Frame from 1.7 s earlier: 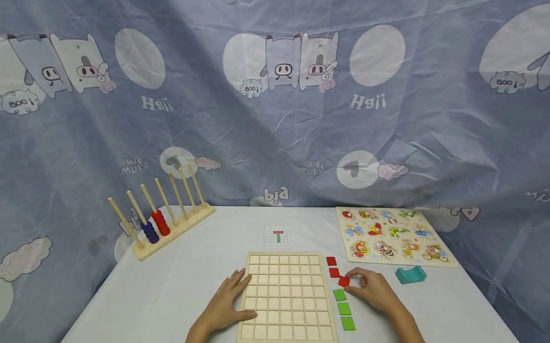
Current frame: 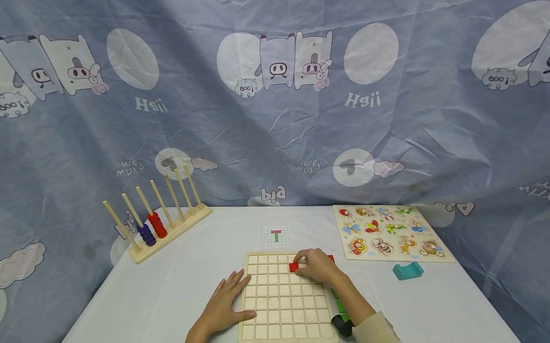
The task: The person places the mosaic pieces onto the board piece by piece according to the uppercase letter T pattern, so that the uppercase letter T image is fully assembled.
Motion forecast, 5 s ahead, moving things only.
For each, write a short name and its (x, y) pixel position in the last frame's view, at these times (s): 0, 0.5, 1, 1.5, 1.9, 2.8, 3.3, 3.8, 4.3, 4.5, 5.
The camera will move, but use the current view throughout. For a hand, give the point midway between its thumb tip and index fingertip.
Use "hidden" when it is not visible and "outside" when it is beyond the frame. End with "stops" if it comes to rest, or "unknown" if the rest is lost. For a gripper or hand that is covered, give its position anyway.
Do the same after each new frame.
red square mosaic tile: (332, 271) (332, 271) (332, 271) (332, 271) (331, 268) (283, 257) (281, 266) stops
right hand: (300, 269) (304, 258) (333, 261) (340, 272) (339, 269) (291, 257) (289, 267) (290, 269) (290, 269) (292, 263) (329, 250)

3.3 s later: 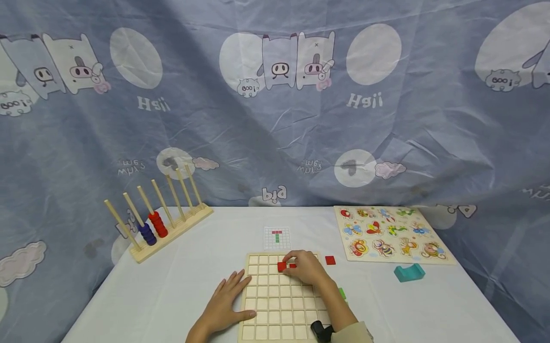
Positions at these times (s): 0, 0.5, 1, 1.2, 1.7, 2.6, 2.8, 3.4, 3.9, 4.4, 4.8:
red square mosaic tile: (330, 260) (330, 260) (330, 260) (330, 260) (330, 260) (330, 260) (331, 260) (319, 253) (289, 250) (274, 260) (275, 268)
right hand: (290, 268) (291, 270) (291, 269) (293, 263) (330, 251) (338, 262) (339, 262) (327, 256) (297, 252) (282, 261) (283, 268)

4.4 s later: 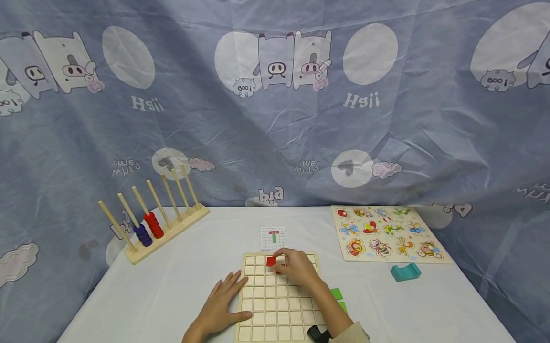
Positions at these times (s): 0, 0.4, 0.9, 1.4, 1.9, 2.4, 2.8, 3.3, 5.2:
green square mosaic tile: (337, 293) (337, 293) (337, 293) (337, 293) (337, 293) (337, 293) (335, 293) (335, 287) (282, 278)
right hand: (279, 262) (280, 269) (278, 270) (279, 267) (306, 268) (343, 284) (344, 292) (343, 287) (289, 278)

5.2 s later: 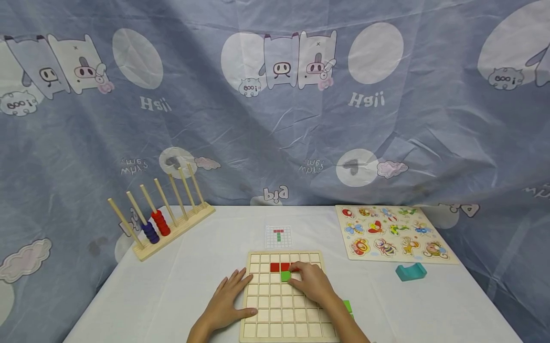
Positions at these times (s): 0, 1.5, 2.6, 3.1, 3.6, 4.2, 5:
green square mosaic tile: (347, 306) (347, 306) (343, 304) (345, 300) (336, 288) (297, 286) (285, 287)
right hand: (294, 276) (331, 281) (351, 301) (352, 302) (343, 291) (304, 288) (292, 289)

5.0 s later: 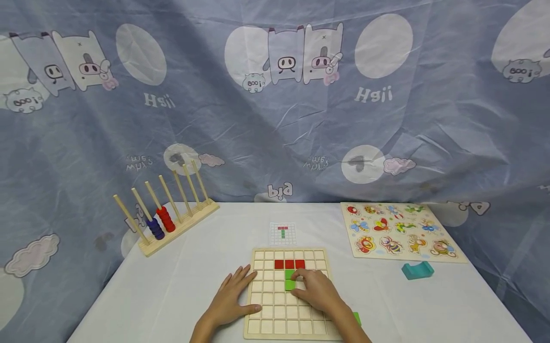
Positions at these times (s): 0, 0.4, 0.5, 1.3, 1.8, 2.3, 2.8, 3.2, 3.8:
green square mosaic tile: (357, 317) (357, 317) (357, 317) (357, 317) (357, 317) (351, 311) (325, 296) (300, 295) hidden
right hand: (297, 287) (297, 287) (297, 287) (342, 292) (361, 320) (359, 313) (334, 299) (309, 299) unknown

